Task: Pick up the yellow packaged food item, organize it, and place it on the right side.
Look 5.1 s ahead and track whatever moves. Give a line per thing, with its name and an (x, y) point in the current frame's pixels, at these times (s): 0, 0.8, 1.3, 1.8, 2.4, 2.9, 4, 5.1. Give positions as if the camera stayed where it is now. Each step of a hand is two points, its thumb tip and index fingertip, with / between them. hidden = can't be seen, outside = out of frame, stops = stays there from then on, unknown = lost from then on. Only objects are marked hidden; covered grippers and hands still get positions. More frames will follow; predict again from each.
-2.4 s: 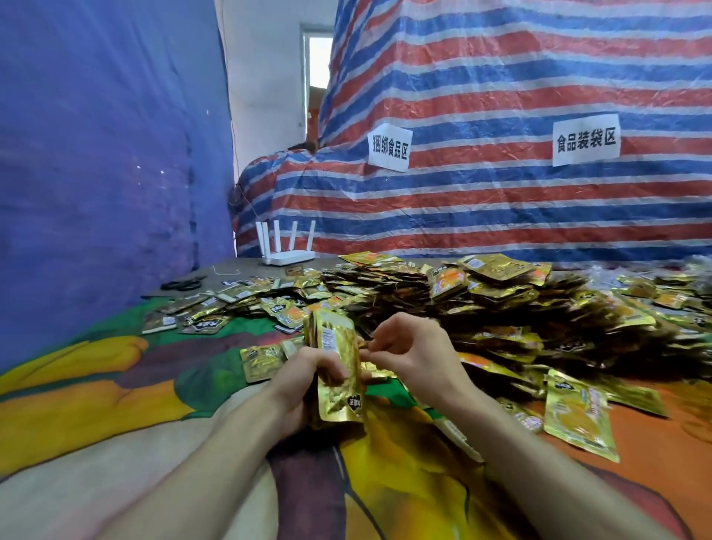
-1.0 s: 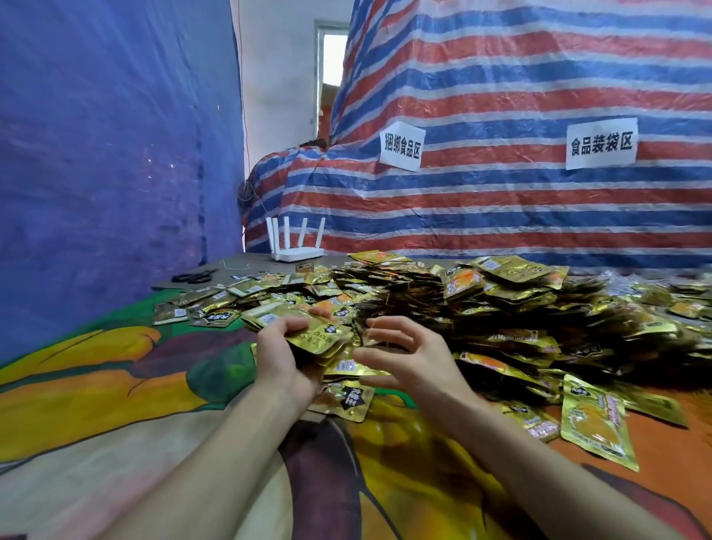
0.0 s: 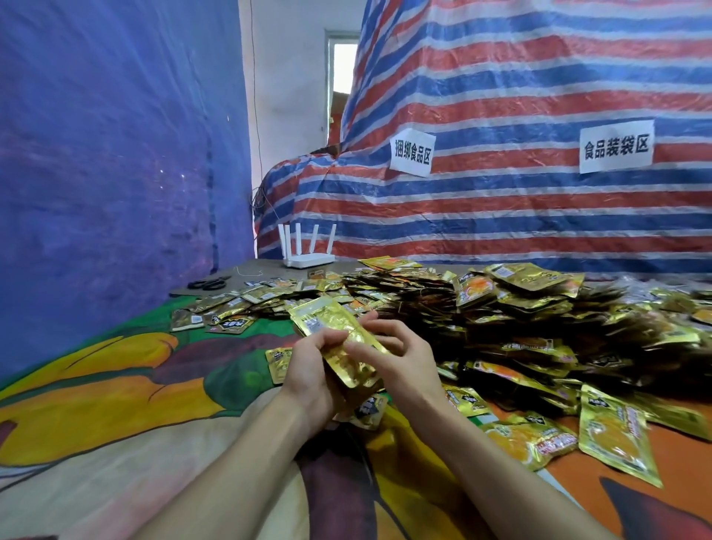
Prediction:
bundle of gold snack packets: (339, 340) (357, 376) (379, 393) stops
bundle of gold and black snack packets: hidden hidden hidden hidden (247, 296) (265, 292) (256, 334) (251, 296)
left hand: (351, 334)/(382, 318) (295, 327)/(297, 324) (245, 322)/(235, 312) (255, 313)/(261, 291) (229, 294)/(221, 294) (239, 304)/(260, 286) (260, 324)/(231, 323) (247, 302)/(246, 291)
right hand: (345, 348)/(360, 325) (364, 348)/(373, 328) (303, 321)/(304, 303) (301, 327)/(309, 323) (309, 284)/(309, 286) (337, 264)/(330, 270) (316, 336)/(336, 326) (306, 284)/(307, 285)

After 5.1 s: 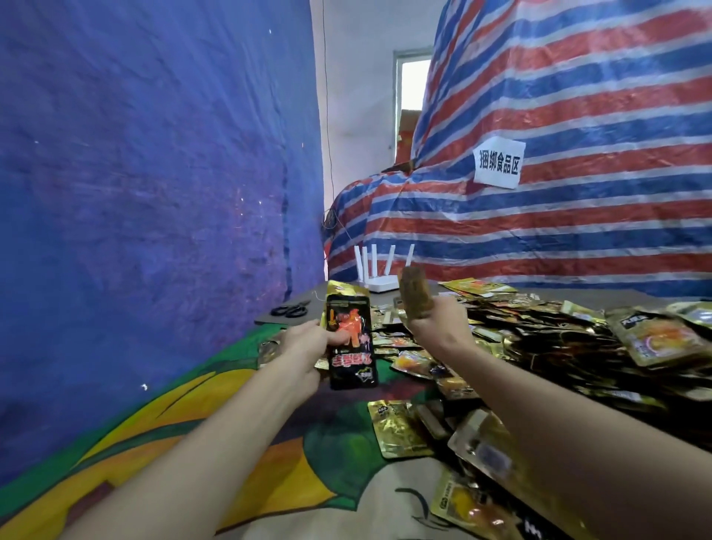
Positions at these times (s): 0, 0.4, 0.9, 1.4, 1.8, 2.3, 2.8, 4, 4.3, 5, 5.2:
bundle of gold and black snack packets: (350, 336) (443, 310) (524, 417) (548, 430) (546, 471) (615, 463) (658, 515) (651, 515) (634, 503) (603, 477) (605, 481)
left hand: (347, 343)/(344, 330) (405, 325)/(403, 305) (465, 354)/(431, 344) (483, 381)/(478, 359) (590, 481)/(573, 440) (682, 499)/(635, 420) outside/(687, 481) outside/(695, 493) outside/(681, 471) (650, 517)/(664, 461) (656, 520)/(651, 452)
right hand: (411, 321)/(412, 322) (459, 297)/(454, 276) (555, 464)/(548, 408) (561, 457)/(561, 366) (592, 505)/(536, 391) (671, 419)/(608, 381) outside outside outside (633, 452)/(606, 442) (694, 451)/(697, 490)

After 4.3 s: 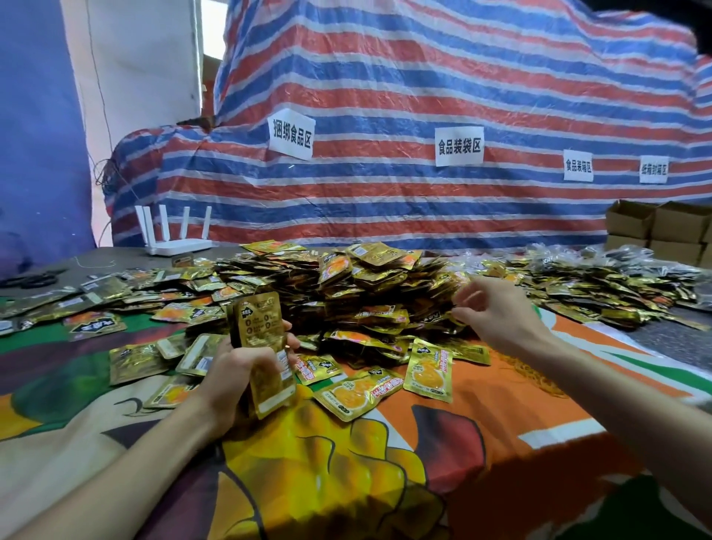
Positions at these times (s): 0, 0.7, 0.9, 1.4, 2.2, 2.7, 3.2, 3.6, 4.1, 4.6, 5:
bundle of gold and black snack packets: (263, 354) (240, 342) (237, 343) (246, 345) (210, 317) (221, 311) (227, 312) (239, 319) (257, 332) (255, 318) (297, 293)
left hand: (280, 371)/(296, 333) (258, 356)/(276, 326) (254, 354)/(270, 323) (258, 368)/(278, 351) (237, 315)/(252, 308) (246, 318)/(254, 314) (253, 315)/(257, 307) (262, 324)/(257, 322) (275, 338)/(284, 340) (273, 332)/(284, 335) (264, 326)/(268, 316)
right hand: (450, 309)/(452, 303) (278, 329)/(266, 327) (292, 318)/(289, 337) (298, 310)/(283, 289) (244, 343)/(252, 302) (241, 356)/(251, 309) (272, 347)/(251, 298) (288, 338)/(263, 288) (308, 329)/(265, 310) (257, 346)/(268, 327) (300, 303)/(299, 296)

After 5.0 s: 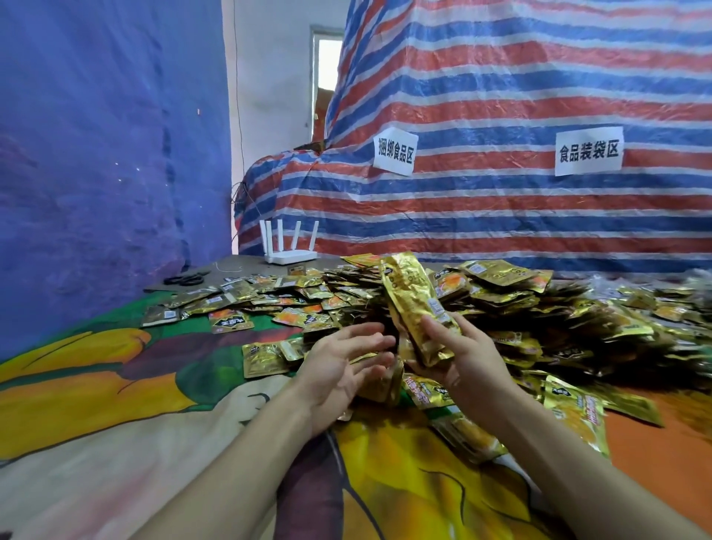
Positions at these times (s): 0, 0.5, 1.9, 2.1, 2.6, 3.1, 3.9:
bundle of gold and black snack packets: (417, 310) (397, 324) (427, 374) stops
left hand: (385, 340)/(385, 330) (386, 342)/(389, 353) (256, 325)/(232, 303) (249, 332)/(213, 302) (254, 322)/(209, 299) (241, 315)/(242, 308) (219, 307)/(221, 302)
right hand: (423, 320)/(418, 312) (408, 336)/(394, 338) (298, 303)/(312, 278) (285, 314)/(304, 293) (275, 326)/(313, 297) (312, 312)/(312, 310) (304, 302)/(304, 298)

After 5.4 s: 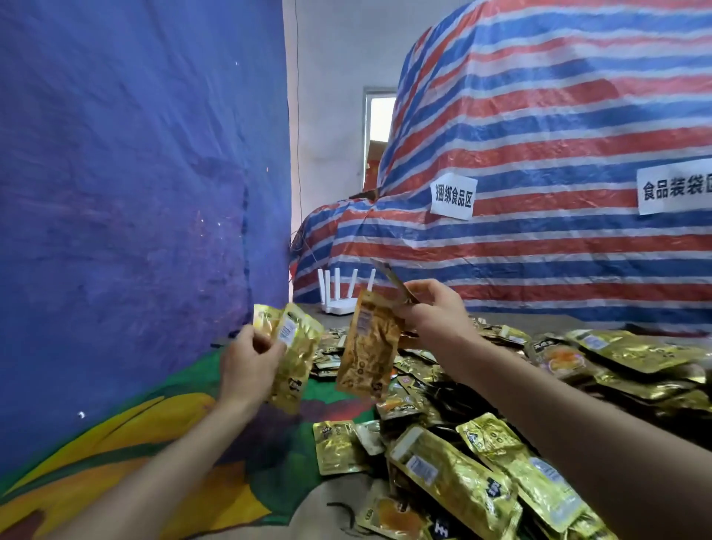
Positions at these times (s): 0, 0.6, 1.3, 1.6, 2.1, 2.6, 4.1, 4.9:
bundle of gold snack packets: (289, 351) (465, 451) (459, 442) (470, 456) (476, 468) (523, 486) (471, 452) (403, 469)
left hand: (279, 343)/(273, 350) (474, 416)/(463, 420) (455, 449)/(448, 413) (494, 489)/(471, 425) outside/(510, 480) outside/(581, 523) (502, 475)/(532, 448) (426, 469)/(446, 437)
right hand: (389, 303)/(396, 291) (493, 395)/(505, 390) (446, 457)/(465, 395) (501, 457)/(469, 423) (511, 411)/(465, 412) (535, 411)/(493, 435) (534, 412)/(527, 422) (510, 416)/(515, 419)

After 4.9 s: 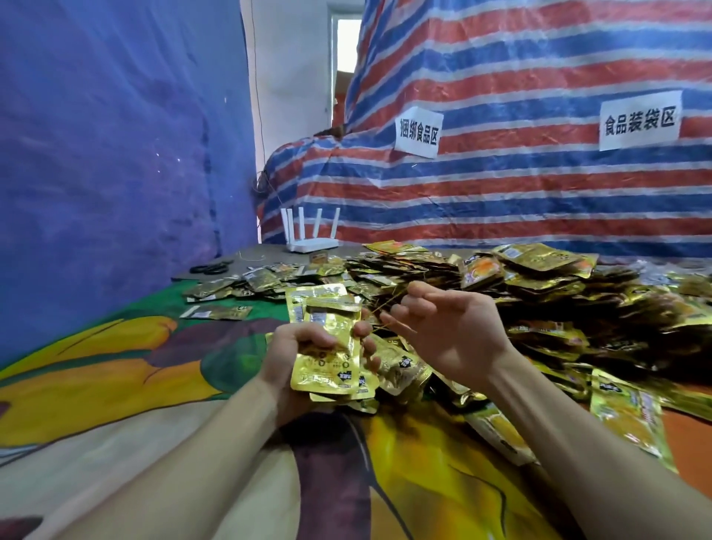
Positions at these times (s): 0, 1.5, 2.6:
bundle of gold snack packets: (327, 345) (324, 311) (393, 318)
left hand: (344, 342)/(366, 321) (340, 300)/(369, 289) (386, 317)/(377, 321)
right hand: (419, 300)/(418, 298) (324, 353)/(343, 304) (411, 306)/(415, 306)

